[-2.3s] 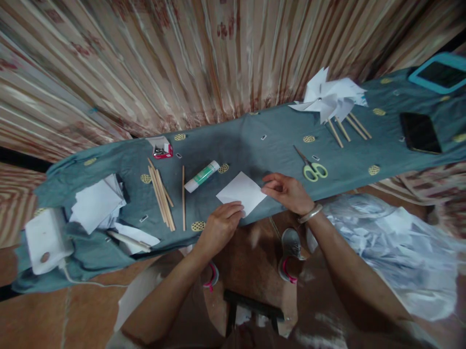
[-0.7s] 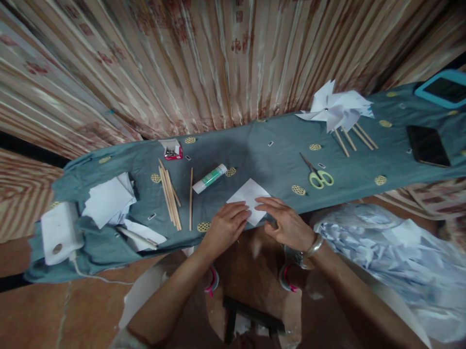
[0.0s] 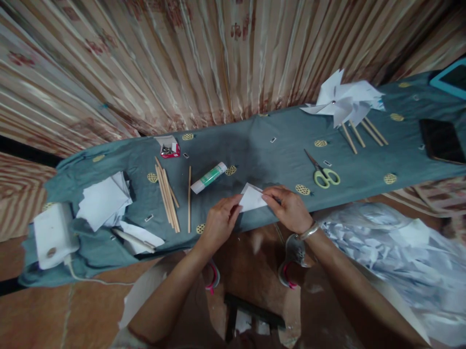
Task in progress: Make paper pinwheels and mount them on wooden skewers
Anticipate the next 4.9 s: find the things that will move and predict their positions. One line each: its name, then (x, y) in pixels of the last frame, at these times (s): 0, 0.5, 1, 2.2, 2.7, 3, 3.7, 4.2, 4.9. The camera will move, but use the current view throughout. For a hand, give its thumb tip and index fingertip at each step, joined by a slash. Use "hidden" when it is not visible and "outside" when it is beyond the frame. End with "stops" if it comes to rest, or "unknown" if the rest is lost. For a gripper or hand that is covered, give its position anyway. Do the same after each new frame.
white paper square: (252, 198) (250, 194) (250, 194) (252, 198) (251, 198) (254, 198) (259, 198) (261, 202) (258, 210)
left hand: (241, 207)/(243, 197) (252, 223)/(258, 206) (254, 223)/(257, 203) (235, 228)/(238, 208) (238, 218)/(236, 195) (242, 206)/(247, 184) (254, 211)/(257, 208) (243, 213)/(248, 209) (246, 222)/(251, 214)
right hand: (263, 196)/(261, 201) (262, 192)/(261, 197) (262, 191)/(262, 197) (273, 196)/(279, 179) (272, 196)/(272, 183) (260, 207)/(261, 194) (265, 211)/(263, 196) (290, 208)/(274, 195) (276, 214)/(263, 207)

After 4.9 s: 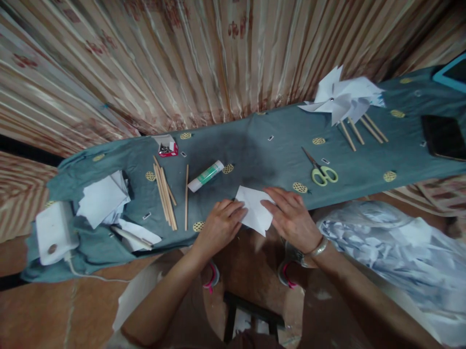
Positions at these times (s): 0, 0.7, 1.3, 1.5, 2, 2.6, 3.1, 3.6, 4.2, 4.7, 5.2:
white paper square: (254, 208) (248, 201) (246, 199) (246, 199) (245, 197) (245, 197) (248, 197) (250, 198) (246, 201) (251, 204) (259, 189)
left hand: (242, 220)/(247, 212) (240, 218)/(242, 203) (239, 215)/(241, 207) (237, 213)/(239, 205) (253, 227)/(254, 205) (252, 228)/(252, 204) (252, 229)/(253, 205) (246, 230)/(249, 208) (230, 239)/(234, 220) (230, 219)/(226, 197) (256, 192)/(252, 199)
right hand: (272, 213)/(259, 206) (261, 199)/(259, 200) (256, 192)/(258, 195) (256, 191)/(258, 195) (256, 191)/(257, 195) (255, 190)/(256, 194) (251, 194)/(256, 187) (270, 193)/(273, 182) (270, 194)/(268, 185) (267, 197)/(264, 196) (274, 185)/(272, 183)

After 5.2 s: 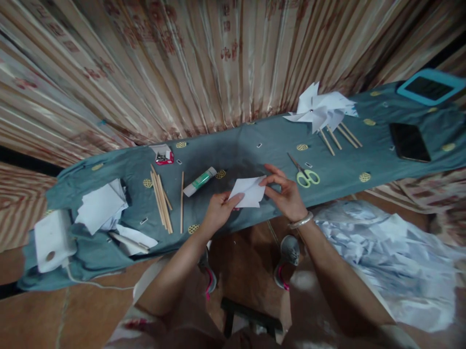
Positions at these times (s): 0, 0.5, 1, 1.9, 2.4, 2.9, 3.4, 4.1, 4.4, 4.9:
white paper square: (248, 192) (237, 182) (232, 170) (219, 172) (217, 174) (218, 174) (217, 174) (223, 177) stops
green-handled scissors: (304, 173) (301, 172) (286, 182) (249, 204) (246, 206) stops
left hand: (244, 195)/(243, 202) (231, 186)/(231, 187) (226, 174)/(225, 177) (215, 177)/(214, 177) (213, 179)/(212, 179) (214, 179)/(213, 179) (214, 179)/(213, 179) (219, 183)/(218, 181) stops
right hand: (261, 188)/(259, 186) (304, 181)/(304, 175) unknown

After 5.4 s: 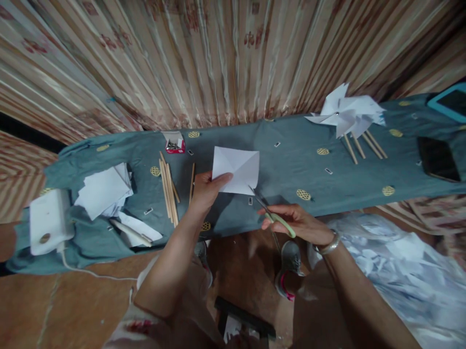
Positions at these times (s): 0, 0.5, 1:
white paper square: (236, 170) (265, 194) (277, 170)
green-handled scissors: (270, 213) (310, 177) (312, 170)
left hand: (234, 175)/(230, 175) (259, 196)/(253, 198) (259, 175)/(264, 175)
right hand: (269, 229)/(258, 215) (294, 193)/(296, 175) (293, 181)/(298, 170)

